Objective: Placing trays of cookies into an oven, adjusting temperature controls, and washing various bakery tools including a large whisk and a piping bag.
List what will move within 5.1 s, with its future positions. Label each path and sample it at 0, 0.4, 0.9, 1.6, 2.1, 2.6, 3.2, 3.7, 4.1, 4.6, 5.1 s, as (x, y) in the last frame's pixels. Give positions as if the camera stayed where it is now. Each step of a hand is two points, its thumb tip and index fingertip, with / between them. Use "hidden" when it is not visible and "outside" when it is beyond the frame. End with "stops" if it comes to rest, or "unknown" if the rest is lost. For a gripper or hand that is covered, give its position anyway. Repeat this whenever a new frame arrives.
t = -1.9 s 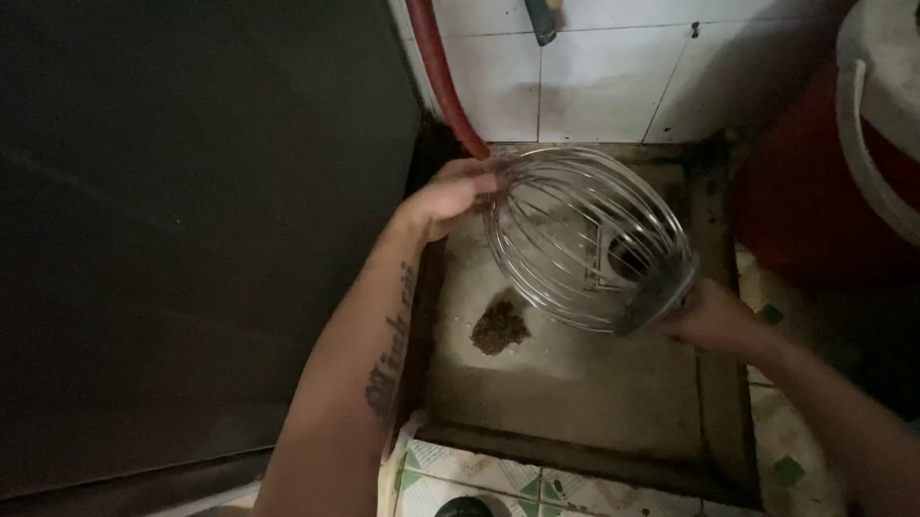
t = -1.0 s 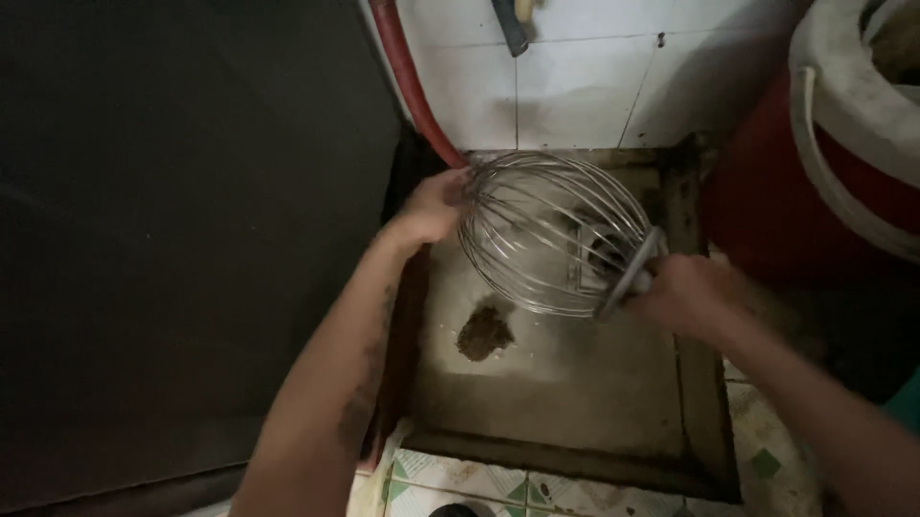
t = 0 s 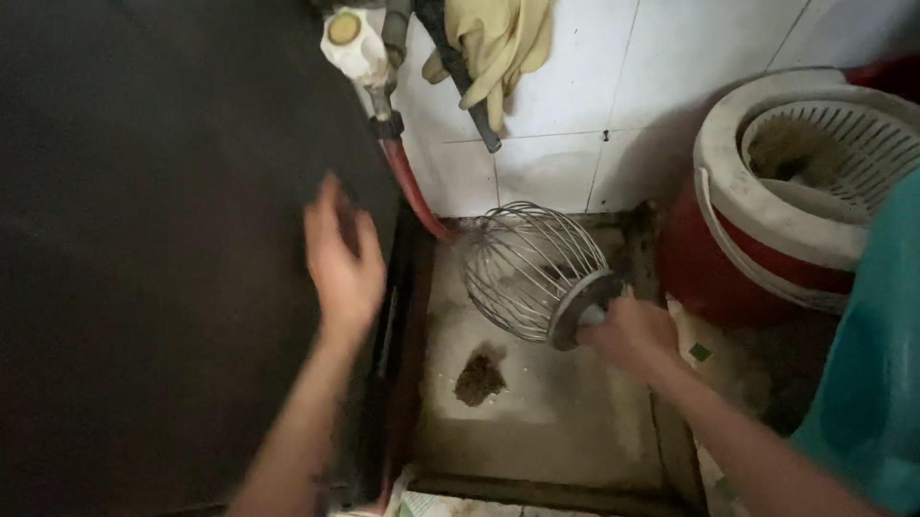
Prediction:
large wire mixer whisk: (543, 279) (584, 218) hidden hidden hidden hidden hidden hidden hidden hidden hidden
left hand: (366, 216)/(337, 180) (588, 335)/(625, 222) unknown
right hand: (575, 335)/(607, 340) (596, 319)/(632, 359) unknown

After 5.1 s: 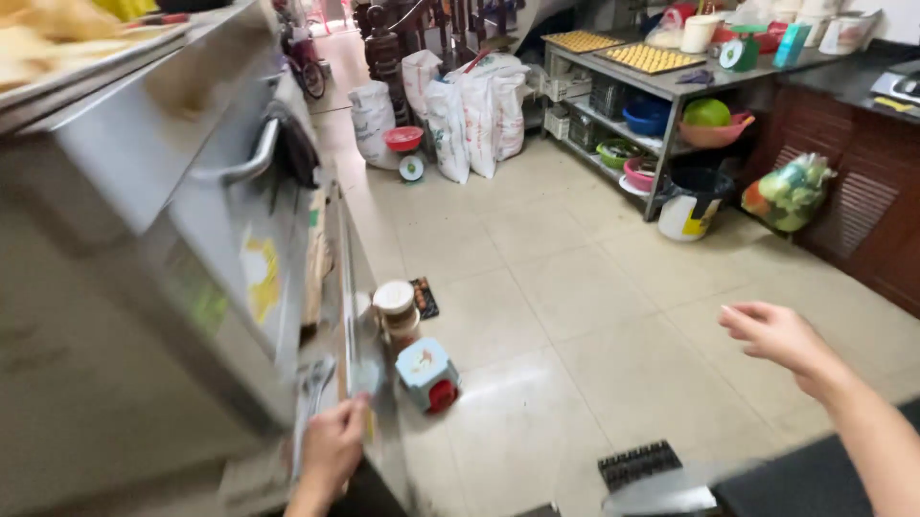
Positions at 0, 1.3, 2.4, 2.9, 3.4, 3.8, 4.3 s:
steel oven door with bar handle: (244, 223) (244, 223) (316, 66) (311, 132) (321, 109) hidden hidden
left hand: (361, 405)/(363, 418) (263, 115)/(252, 110) (276, 150)/(278, 148) (330, 260)/(311, 261) unknown
right hand: (727, 317)/(729, 313) (405, 52)/(403, 56) (349, 23)/(352, 33) (359, 38)/(358, 44) (449, 45)/(448, 43) (571, 67)/(572, 68) (666, 126)/(667, 133)

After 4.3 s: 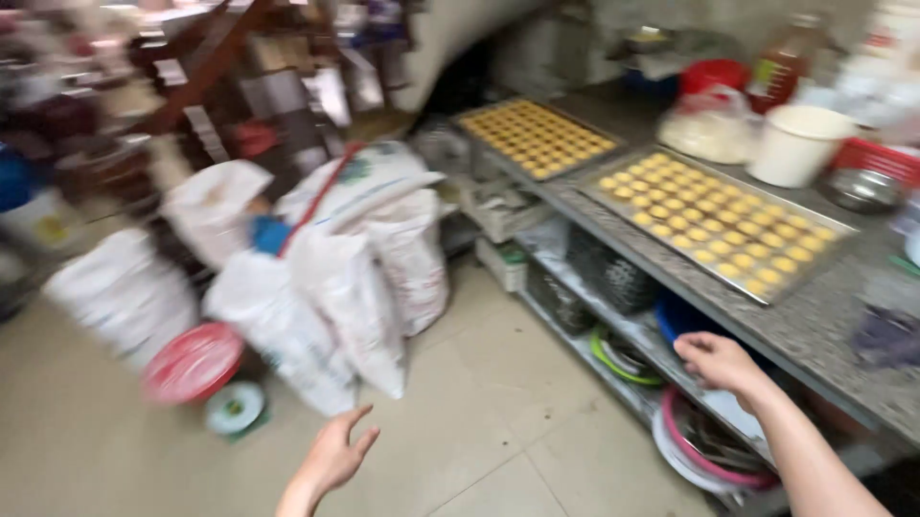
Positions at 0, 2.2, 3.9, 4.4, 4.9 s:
metal baking tray of piped cookies with a bent rim: (535, 135) (416, 320) hidden hidden outside
metal baking tray of piped cookies: (713, 218) (660, 242) outside outside outside
left hand: (374, 430)/(368, 408) (327, 396)/(328, 424) unknown
right hand: (679, 346)/(676, 345) (743, 269)/(742, 281) outside outside outside

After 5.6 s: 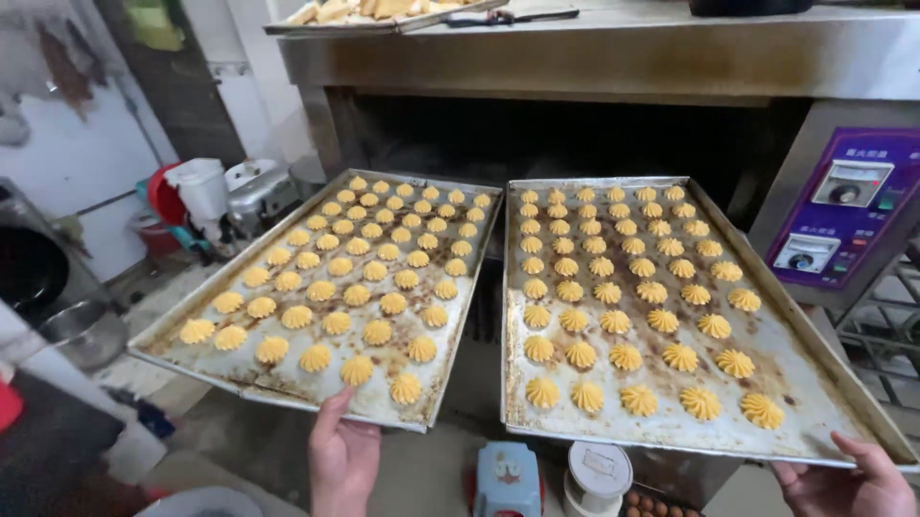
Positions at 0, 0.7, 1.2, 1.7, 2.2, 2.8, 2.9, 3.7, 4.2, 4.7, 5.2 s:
metal baking tray of piped cookies with a bent rim: (352, 277) (451, 265) (475, 288) (476, 268) (462, 222) (475, 218) (474, 216) (436, 214) (436, 214) hidden hidden
metal baking tray of piped cookies: (640, 294) (693, 300) (721, 335) (677, 317) (611, 270) (619, 273) (622, 270) (553, 229) (553, 229) hidden hidden
steel oven door with bar handle: (492, 287) (492, 287) (492, 287) (492, 287) (492, 287) (492, 287) (492, 287) (492, 287) (474, 283) (508, 191) (558, 166)
left hand: (345, 394)/(346, 364) (468, 371)/(480, 381) (401, 385)/(419, 363) (406, 335)/(407, 334) (407, 253)/(403, 254) (422, 241)/(419, 243) (423, 240)/(419, 242) (370, 439)/(377, 431) (474, 348)/(479, 344) (509, 195)/(511, 196) (525, 160)/(524, 163)
right hand: (832, 437)/(808, 396) (916, 452)/outside outside/(851, 495) (794, 464)/(783, 456) (684, 360)/(683, 360) (676, 351)/(684, 352) (678, 347)/(691, 352) (609, 297)/(614, 294) (720, 368)/(732, 371) (674, 281)/(683, 287) (727, 236)/(733, 243)

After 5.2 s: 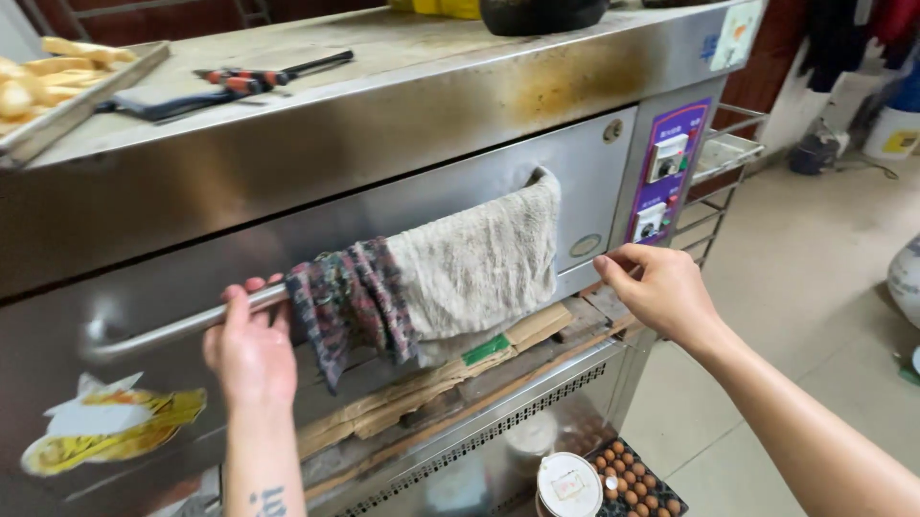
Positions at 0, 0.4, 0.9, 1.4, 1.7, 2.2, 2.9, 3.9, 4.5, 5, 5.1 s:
steel oven door with bar handle: (359, 294) (296, 317) stops
black temperature dial knob: (645, 228) (645, 228) (645, 228) (624, 271) (612, 276) (609, 283) (592, 282) (578, 290) stops
left hand: (228, 285)/(229, 292) (191, 361)/(196, 371) (385, 297)/(364, 270) (359, 288)/(325, 239) (359, 286)/(327, 233) (362, 292)/(330, 235) (359, 294)/(325, 238) (371, 294)/(339, 236) (362, 299)/(327, 241) stops
right hand: (603, 267)/(604, 271) (624, 229)/(624, 240) (597, 262)/(596, 273) (550, 286)/(562, 302) (548, 288)/(557, 298) (552, 290)/(561, 298) (548, 292)/(558, 301) (581, 284)/(592, 312) (576, 282)/(588, 309) (586, 240)/(607, 265) (583, 228)/(613, 250)

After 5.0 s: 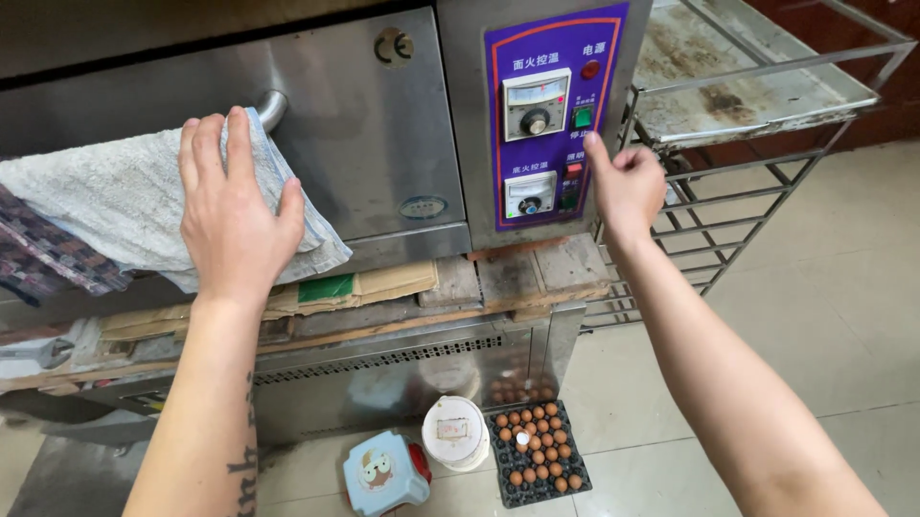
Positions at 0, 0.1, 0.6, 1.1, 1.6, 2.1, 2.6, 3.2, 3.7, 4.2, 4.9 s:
left hand: (290, 183)/(241, 115) (289, 184)/(240, 116) (289, 196)/(238, 125) (289, 193)/(240, 124) (295, 191)/(248, 119) (298, 199)/(249, 130) (394, 181)/(349, 116) unknown
right hand: (594, 140)/(614, 175) (594, 124)/(625, 157) (584, 129)/(620, 153) (586, 118)/(617, 143) (594, 115)/(621, 140) (588, 145)/(608, 167) (844, 183)/(811, 215) unknown

